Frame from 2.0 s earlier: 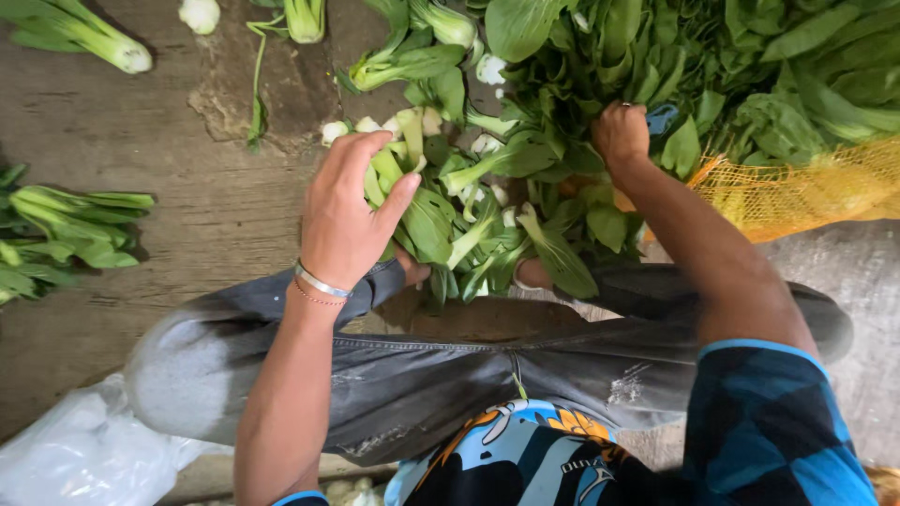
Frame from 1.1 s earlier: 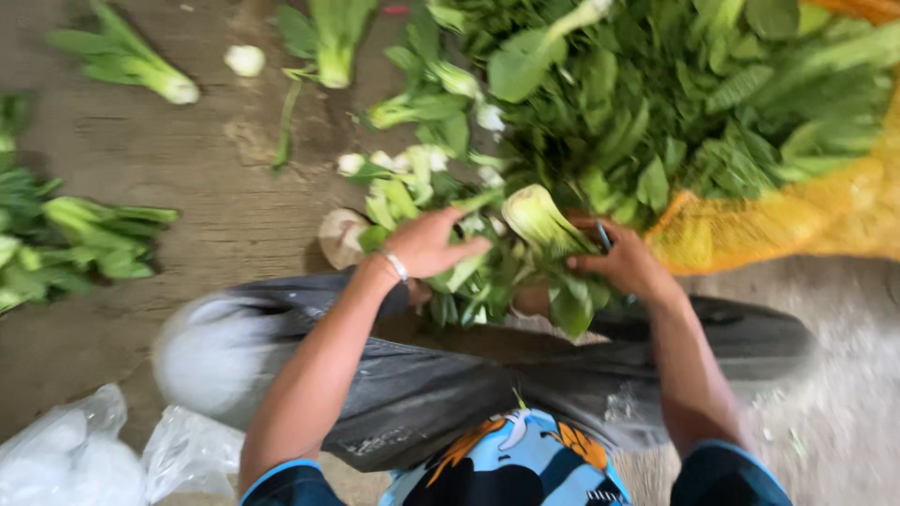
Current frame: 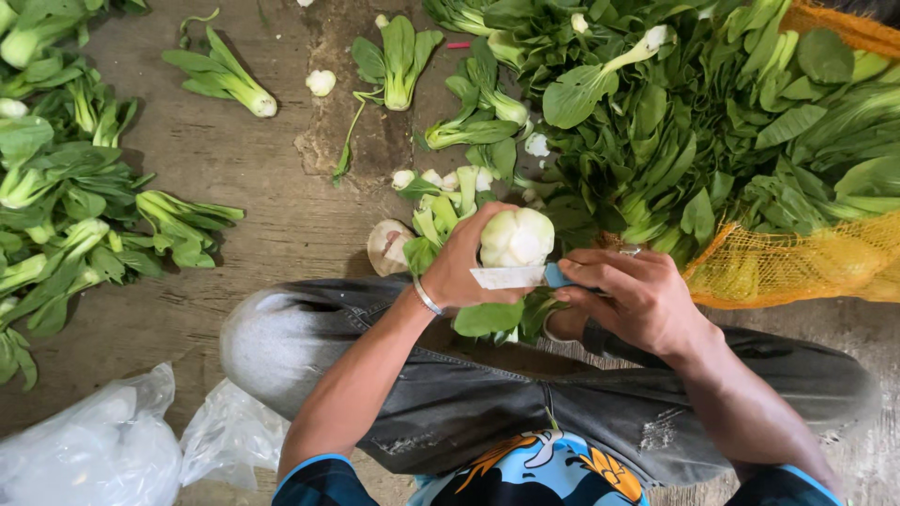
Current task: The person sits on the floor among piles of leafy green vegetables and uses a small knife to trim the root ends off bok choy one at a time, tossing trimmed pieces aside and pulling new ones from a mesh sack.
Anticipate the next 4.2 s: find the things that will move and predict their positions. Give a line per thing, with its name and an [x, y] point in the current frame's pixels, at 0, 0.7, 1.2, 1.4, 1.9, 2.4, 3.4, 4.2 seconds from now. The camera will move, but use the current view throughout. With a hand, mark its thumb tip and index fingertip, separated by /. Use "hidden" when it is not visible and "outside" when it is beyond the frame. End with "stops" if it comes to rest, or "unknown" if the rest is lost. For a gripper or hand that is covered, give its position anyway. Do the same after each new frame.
small blue-handled knife: [537, 275] [616, 267] [669, 210] [712, 208] [659, 257] [577, 276] [666, 264] [687, 255]
large bok choy: [513, 253] [566, 271] [582, 262] [587, 252] [479, 115] hidden hidden hidden
left hand: [527, 291]/[522, 215] [586, 302]/[567, 229] [591, 214]/[586, 203] [608, 206]/[584, 199] [413, 117]/[433, 94] [354, 166]/[395, 159] [481, 255]/[471, 238] [550, 255]/[528, 236]
right hand: [563, 297]/[570, 270] [619, 282]/[638, 264] [678, 218]/[670, 217] [725, 213]/[698, 224] [668, 235]/[645, 239] [574, 286]/[587, 278] [613, 243]/[620, 236] [625, 264]/[628, 242]

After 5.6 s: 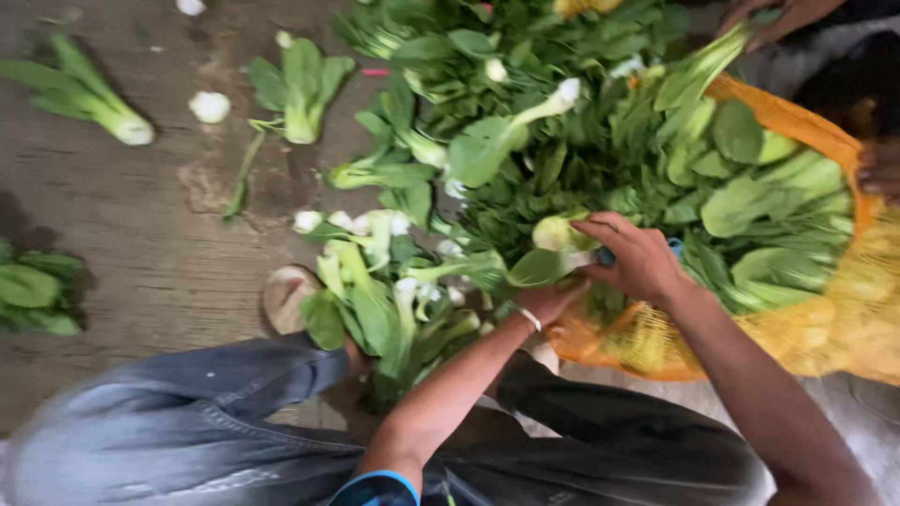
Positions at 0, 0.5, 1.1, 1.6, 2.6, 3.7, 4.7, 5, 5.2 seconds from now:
small blue-handled knife: [598, 256] [512, 310] [478, 357] [418, 398] [501, 384] [559, 355] [420, 386] [430, 399] [445, 425]
leafy bok choy: [555, 246] [419, 262] [402, 329] [400, 341] [411, 397] [373, 332] [395, 375] [403, 385] [405, 405]
left hand: [595, 282]/[581, 257] [434, 281]/[396, 220] [417, 347]/[412, 264] [416, 386]/[406, 298] [417, 448]/[420, 351] [348, 314]/[353, 275] [423, 386]/[368, 318] [427, 455]/[379, 348] [427, 462]/[388, 359]
right hand: [584, 272]/[575, 223] [512, 345]/[507, 314] [494, 378]/[511, 355] [433, 421]/[449, 393] [482, 404]/[503, 384] [524, 379]/[559, 338] [382, 414]/[425, 354] [408, 413]/[439, 369] [424, 451]/[446, 399]

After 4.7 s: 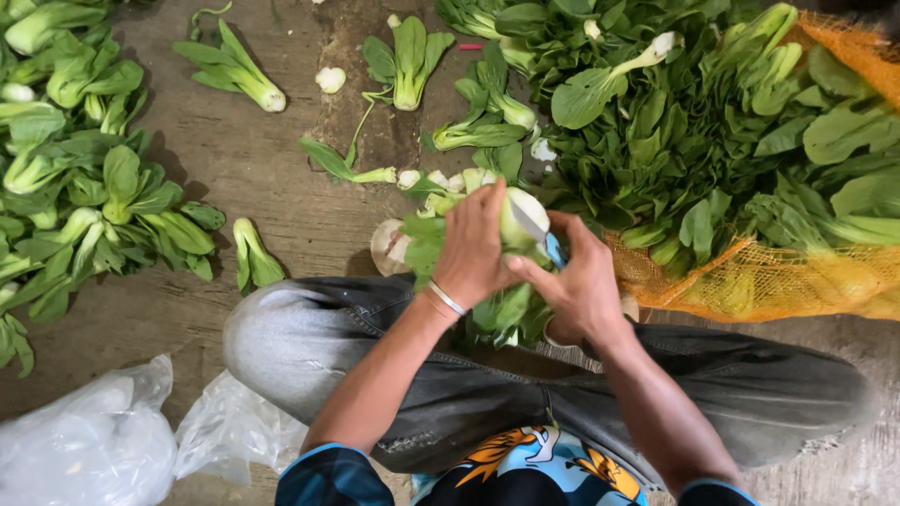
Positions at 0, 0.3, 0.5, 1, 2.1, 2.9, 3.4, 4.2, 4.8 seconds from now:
small blue-handled knife: [544, 239] [551, 256] [567, 277] [559, 292] hidden [355, 85] [615, 264] [697, 312] [672, 282]
leafy bok choy: [517, 236] [526, 243] [530, 257] [516, 265] [558, 282] hidden hidden hidden hidden
left hand: [535, 261]/[498, 177] [543, 317]/[509, 201] [546, 318]/[520, 207] [534, 292]/[512, 225] [556, 231]/[541, 220] [580, 361]/[542, 334] [548, 325]/[527, 286] [573, 292]/[574, 264] [561, 300]/[561, 278]
right hand: [511, 261]/[546, 215] [531, 267]/[558, 232] [549, 298]/[565, 257] [565, 304]/[590, 283] [585, 282]/[589, 245] [329, 108]/[305, 77] [614, 271]/[622, 260] [638, 293]/[643, 279] [623, 259]/[626, 260]

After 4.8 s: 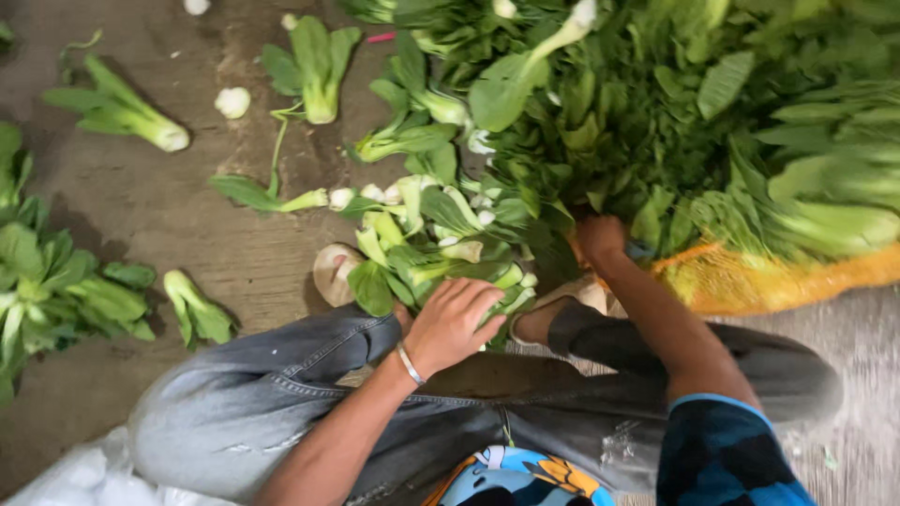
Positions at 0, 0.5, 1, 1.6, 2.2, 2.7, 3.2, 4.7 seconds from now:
small blue-handled knife: [636, 253] [515, 262] [458, 300] [523, 309] [462, 338] [520, 269] [239, 247] [822, 241]
small bok choy: hidden [474, 265] [427, 276] [433, 293] [449, 317] [488, 280] [104, 300] hidden
left hand: [500, 318]/[497, 294] [487, 312]/[456, 256] [452, 297]/[421, 251] [455, 324]/[458, 278] [461, 353]/[467, 320] [512, 317]/[515, 284] [485, 309]/[474, 268] [486, 342]/[491, 282]
right hand: [583, 235]/[587, 235] [484, 287]/[491, 247] [461, 317]/[466, 274] [480, 342]/[479, 296] [464, 353]/[494, 319] [508, 305]/[497, 269] [239, 299]/[193, 206] [755, 240]/[876, 206]

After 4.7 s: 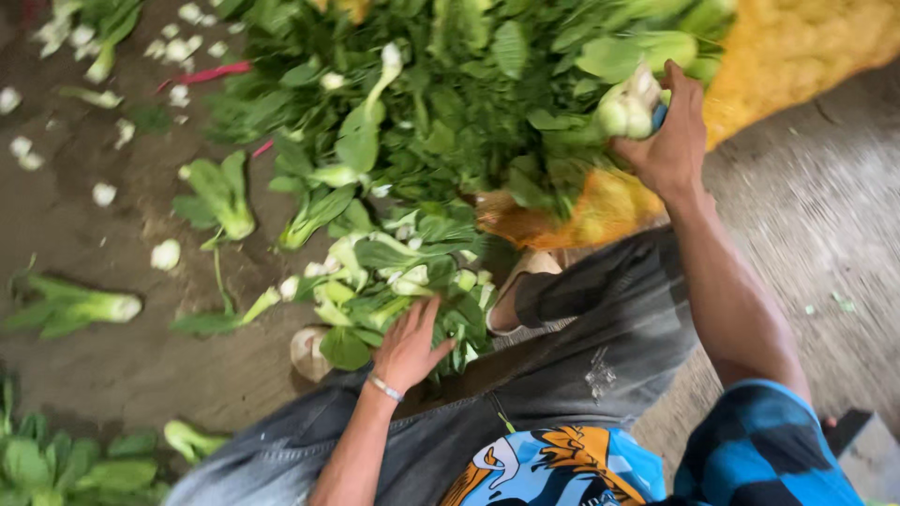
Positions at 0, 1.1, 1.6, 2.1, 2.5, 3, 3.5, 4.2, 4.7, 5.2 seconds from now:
small blue-handled knife: [658, 115] [391, 322] [393, 325] [420, 288] [457, 208] [418, 194] [301, 223] [150, 262] hidden hidden
large bok choy: [619, 115] [362, 308] [376, 313] [398, 308] [411, 314] [416, 319] [434, 314] outside hidden hidden
left hand: [455, 343]/[434, 290] [388, 299]/[306, 308] [394, 309]/[334, 307] [412, 311]/[358, 298] [434, 328]/[379, 293] [444, 339]/[378, 289] [394, 259]/[383, 266] [385, 311]/[367, 313] [399, 336]/[317, 338] [397, 259]/[373, 238]
right hand: [615, 142]/[672, 69] [413, 336]/[408, 303] [407, 339]/[411, 311] [436, 305]/[433, 281] [477, 196]/[477, 187] [412, 239]/[415, 191] [428, 300]/[428, 278] [11, 205]/[68, 225] [452, 184]/[458, 176] [477, 116]/[482, 105]

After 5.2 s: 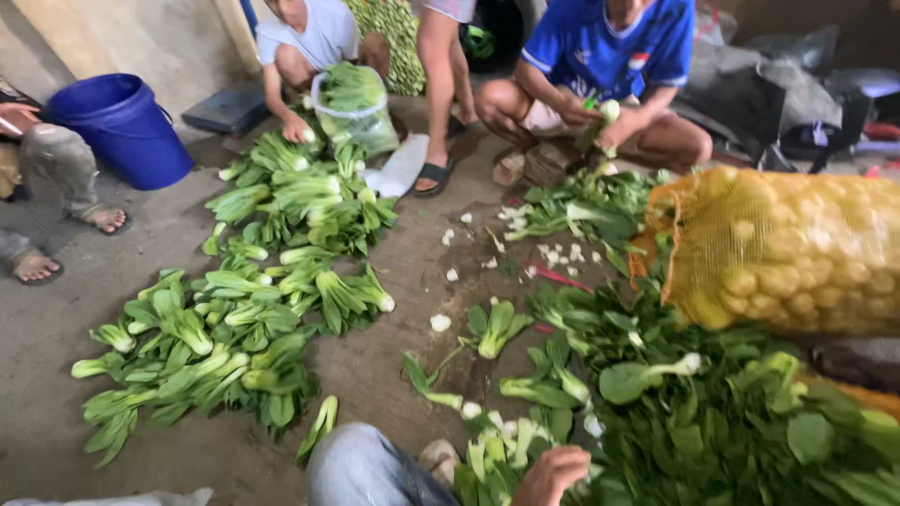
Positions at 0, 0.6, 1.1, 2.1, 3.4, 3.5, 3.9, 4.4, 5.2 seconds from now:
small blue-handled knife: hidden outside outside [614, 483] outside outside outside outside outside
left hand: [590, 493]/[585, 461] outside/[563, 503] outside outside/[587, 482] outside/[543, 478] outside/[542, 480] outside/[547, 481] outside/[539, 481] outside
right hand: [735, 477]/[745, 475] outside outside [624, 505]/outside outside outside outside outside outside

